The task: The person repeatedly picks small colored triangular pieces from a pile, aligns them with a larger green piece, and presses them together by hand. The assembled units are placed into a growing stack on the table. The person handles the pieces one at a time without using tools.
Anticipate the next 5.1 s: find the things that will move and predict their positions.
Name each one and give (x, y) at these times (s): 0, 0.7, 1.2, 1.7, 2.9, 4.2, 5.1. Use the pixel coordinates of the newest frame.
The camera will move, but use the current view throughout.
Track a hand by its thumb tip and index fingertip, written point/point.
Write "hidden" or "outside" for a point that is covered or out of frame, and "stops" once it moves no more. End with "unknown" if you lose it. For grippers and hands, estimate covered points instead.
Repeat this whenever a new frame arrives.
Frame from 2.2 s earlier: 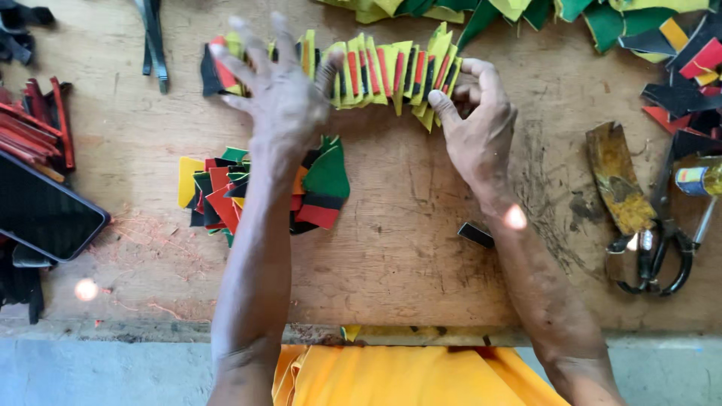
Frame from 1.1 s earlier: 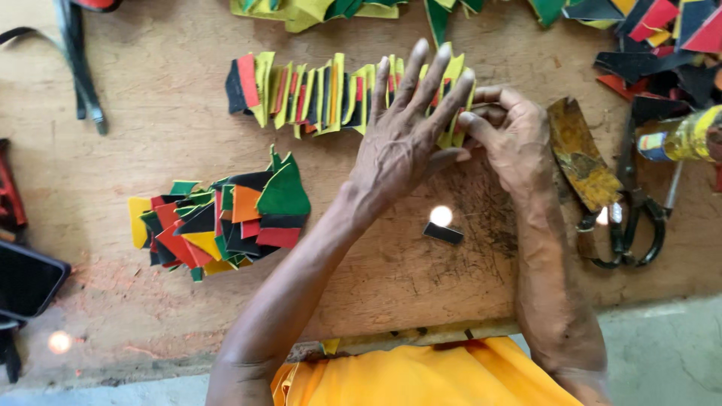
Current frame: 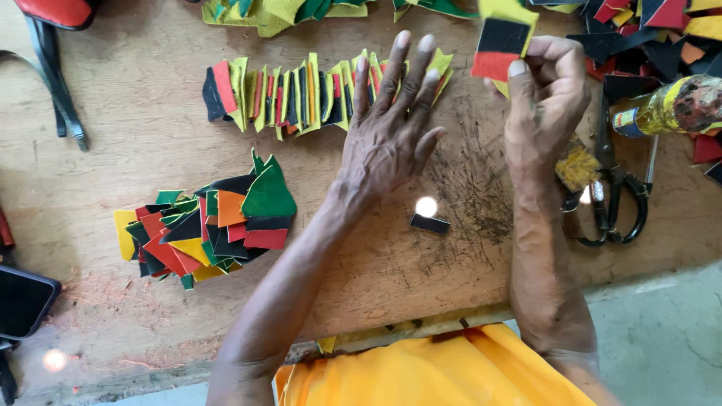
curved green leather piece with yellow back: (508, 16) (369, 158) (542, 204) (393, 115) (380, 118) (383, 133) (389, 146)
red and black leather piece: (499, 51) (359, 141) (351, 150) (346, 144) (342, 147) (344, 158) (352, 178)
left hand: (442, 130)/(437, 70) (355, 150)/(369, 121) (345, 143)/(348, 126) (341, 140)/(339, 121) (338, 141)/(342, 121) (349, 152)/(348, 132) (359, 163)/(361, 149)
right hand: (515, 63)/(521, 57) (387, 145)/(378, 128) (471, 164)/(463, 148) (396, 142)/(390, 125) (389, 159)/(380, 116) (380, 152)/(378, 131) (381, 156)/(380, 150)

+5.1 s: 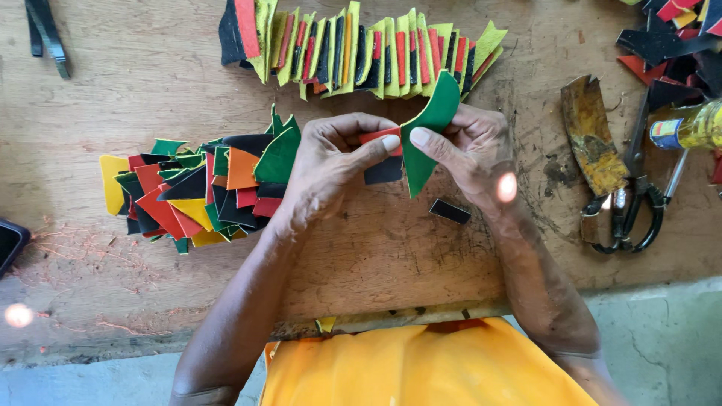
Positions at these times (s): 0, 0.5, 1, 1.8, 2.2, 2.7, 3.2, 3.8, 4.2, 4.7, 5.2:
curved green leather piece with yellow back: (429, 126) (428, 142) (429, 140) (427, 146) (430, 135) (429, 135) (427, 127) (424, 118) (425, 119) (429, 118) (430, 123)
red and black leather piece: (381, 156) (381, 172) (385, 166) (382, 167) (384, 155) (383, 158) (380, 148) (376, 141) (378, 141) (376, 135) (382, 142)
left hand: (393, 141)/(395, 125) (398, 151)/(400, 148) (393, 152)/(394, 125) (394, 150)/(388, 125) (392, 154)/(385, 114) (391, 162)/(377, 110) (391, 160)/(379, 113) (386, 155)/(377, 110) (385, 154)/(377, 111) (389, 155)/(387, 124) (393, 152)/(397, 126)
right hand: (419, 136)/(417, 129) (411, 145)/(412, 147) (419, 147)/(420, 142) (410, 145)/(416, 142) (417, 155)/(414, 144) (417, 159)/(416, 138) (412, 148)/(415, 131) (413, 156)/(410, 130) (409, 154)/(408, 127) (406, 152)/(404, 134) (404, 147)/(401, 129)

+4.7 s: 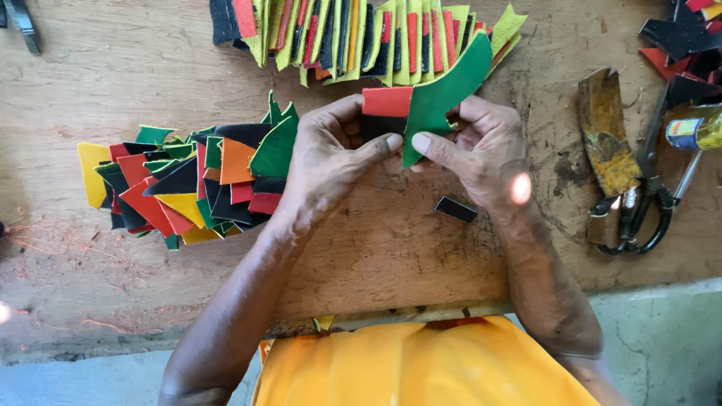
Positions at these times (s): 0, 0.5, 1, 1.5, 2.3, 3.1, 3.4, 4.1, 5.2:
curved green leather piece with yellow back: (442, 97) (447, 100) (442, 92) (448, 94) (418, 167) stops
red and black leather piece: (385, 115) (391, 121) (388, 116) (393, 119) (397, 185) stops
small black rectangular block: (456, 209) (456, 209) (456, 209) (456, 209) (498, 210) (418, 202) (434, 228) (426, 210) (437, 177)
left hand: (401, 140)/(400, 104) (405, 137)/(411, 107) (399, 128)/(390, 95) (396, 110)/(404, 92) (394, 196)/(400, 169) (394, 209)/(388, 189) (394, 208)/(389, 188) (393, 205)/(390, 180) (395, 219)/(380, 173)
right hand: (420, 137)/(419, 116) (417, 131)/(414, 110) (423, 125)/(413, 118) (427, 122)/(420, 116) (484, 217)/(495, 204) (416, 181)/(430, 178) (418, 210)/(430, 208) (417, 207)/(429, 204) (440, 171)/(445, 172)

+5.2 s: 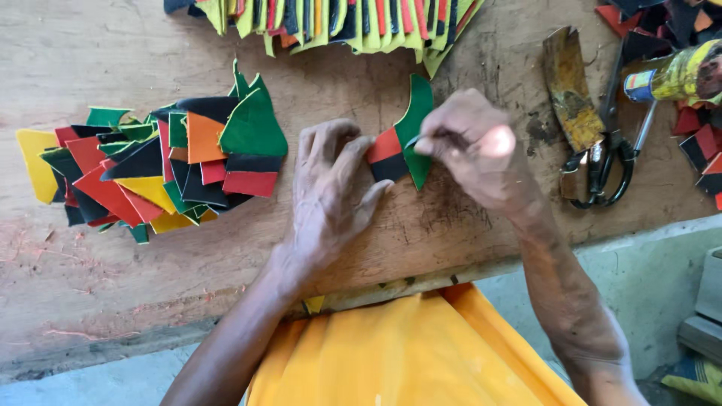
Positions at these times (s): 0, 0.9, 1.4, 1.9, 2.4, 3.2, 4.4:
curved green leather piece with yellow back: (414, 126) (414, 126) (432, 118) (416, 113) (408, 116) (382, 116) (371, 119)
red and black leather piece: (387, 156) (387, 156) (389, 151) (382, 152) (379, 157) (371, 162) (371, 165)
small black rectangular block: (426, 140) (393, 146) (441, 134) (487, 123) stops
left hand: (387, 186)/(371, 139) (385, 184)/(371, 143) (383, 163)/(364, 129) (387, 149)/(380, 124) (383, 154)/(376, 135) (380, 159)/(359, 120) (383, 163)/(373, 130)
right hand: (427, 136)/(432, 136) (388, 145)/(398, 137) (457, 134)/(466, 104) (414, 160)/(411, 134) (413, 167)/(403, 127) (402, 151)/(409, 155) (402, 140)/(406, 140)

